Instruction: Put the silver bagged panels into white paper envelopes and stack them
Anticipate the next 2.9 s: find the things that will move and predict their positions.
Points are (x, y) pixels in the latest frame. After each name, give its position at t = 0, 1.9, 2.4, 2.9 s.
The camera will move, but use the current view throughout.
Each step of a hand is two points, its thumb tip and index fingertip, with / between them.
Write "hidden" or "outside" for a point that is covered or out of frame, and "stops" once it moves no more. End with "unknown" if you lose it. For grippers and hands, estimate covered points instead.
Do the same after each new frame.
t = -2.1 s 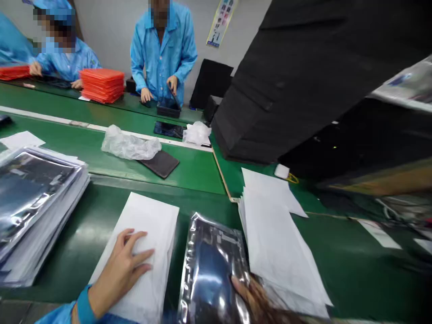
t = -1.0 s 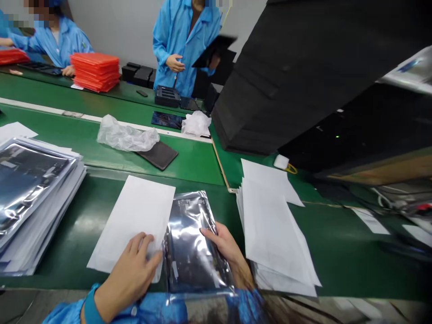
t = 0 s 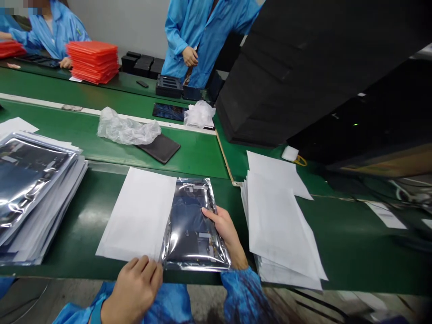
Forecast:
silver bagged panel: (194, 225) hidden hidden (178, 235)
white paper envelope: (139, 217) (161, 204) (166, 206) (156, 196)
left hand: (155, 268)/(159, 270) (147, 236)/(153, 234) (148, 240)/(159, 243) (136, 237)/(140, 232)

